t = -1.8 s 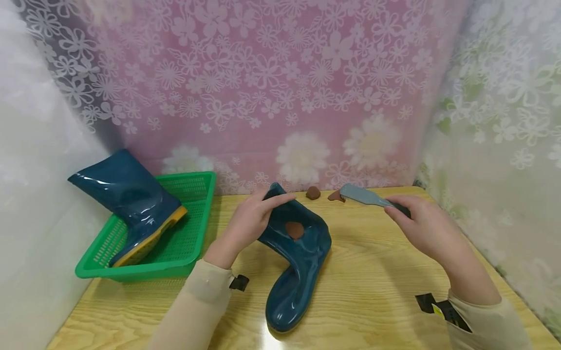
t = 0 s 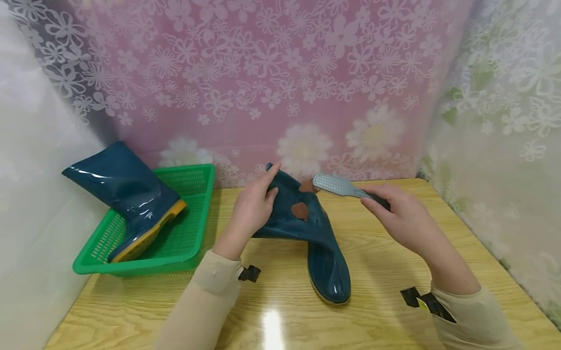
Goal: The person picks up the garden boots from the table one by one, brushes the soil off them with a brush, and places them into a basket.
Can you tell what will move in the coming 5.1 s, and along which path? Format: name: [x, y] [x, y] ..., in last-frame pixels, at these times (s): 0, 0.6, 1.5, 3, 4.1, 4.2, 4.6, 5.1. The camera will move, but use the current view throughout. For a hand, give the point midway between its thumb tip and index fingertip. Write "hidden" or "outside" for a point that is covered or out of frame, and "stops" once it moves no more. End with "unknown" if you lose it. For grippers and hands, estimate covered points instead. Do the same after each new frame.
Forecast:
gray-blue cleaning brush: [350, 191] [336, 207] [343, 202] [330, 203] [327, 208] [331, 207] [332, 203] [316, 209]
right hand: [364, 196] [351, 211] [356, 207] [344, 210] [343, 211] [346, 210] [347, 205] [332, 211]

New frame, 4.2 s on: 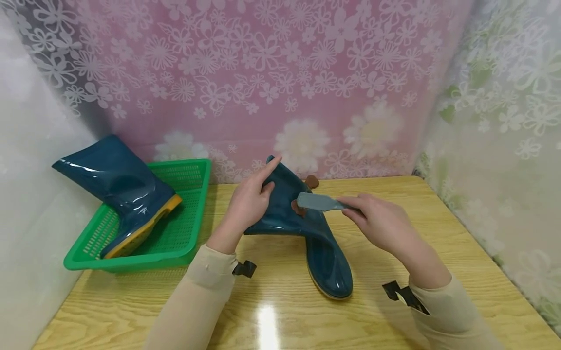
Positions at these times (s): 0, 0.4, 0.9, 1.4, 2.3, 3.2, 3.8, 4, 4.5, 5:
dark blue rubber boot: [302, 222] [300, 221] [301, 222] [300, 222] [300, 220] [300, 221] [300, 221] [301, 221] [299, 220] [295, 212]
gray-blue cleaning brush: [329, 204] [330, 201] [314, 206] [328, 204] [352, 187] [327, 206] [327, 199] [333, 201] [343, 201] [352, 196]
brown clump of soil: [298, 207] [299, 206] [298, 206] [297, 207] [308, 189] [292, 202] [293, 196] [300, 198] [310, 199] [318, 194]
right hand: [344, 207] [345, 202] [330, 209] [343, 208] [365, 190] [342, 209] [343, 202] [348, 205] [359, 206] [367, 201]

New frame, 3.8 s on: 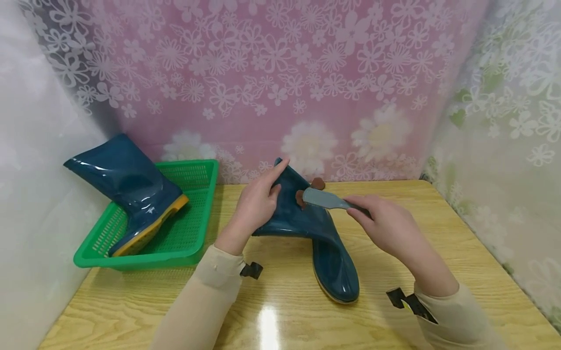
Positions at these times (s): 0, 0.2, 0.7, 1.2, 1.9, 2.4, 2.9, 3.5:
dark blue rubber boot: [308, 224] [308, 224] [306, 223] [303, 214] [301, 207] [291, 200] [280, 196] [269, 179]
gray-blue cleaning brush: [335, 202] [341, 204] [351, 205] [361, 200] [362, 196] stops
brown clump of soil: [301, 198] [308, 200] [318, 201] [326, 197] [323, 192] [327, 192] [328, 195] [329, 197]
left hand: [291, 172] [290, 172] [289, 171] [294, 162] [300, 154] [303, 149] [302, 149] [289, 124]
right hand: [351, 206] [356, 208] [368, 209] [375, 205] [377, 199] [380, 199] stops

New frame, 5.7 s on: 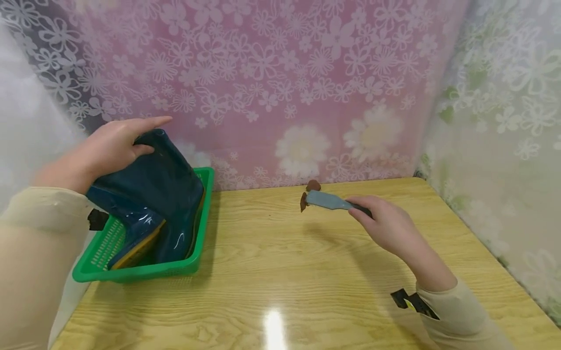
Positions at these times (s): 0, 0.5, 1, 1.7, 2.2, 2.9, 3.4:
dark blue rubber boot: [164, 191] [168, 196] [171, 201] [160, 199] stops
gray-blue cleaning brush: [337, 203] [336, 207] [337, 207] [337, 206] [343, 205] [365, 213] [370, 220]
brown clump of soil: [303, 201] [301, 205] [304, 205] [306, 202] [315, 200] [344, 192] [353, 201]
left hand: [171, 132] [162, 142] [176, 160] [249, 185] [280, 204] [291, 215] [290, 218]
right hand: [351, 206] [349, 208] [350, 209] [351, 211] [361, 216] [379, 223] [388, 231]

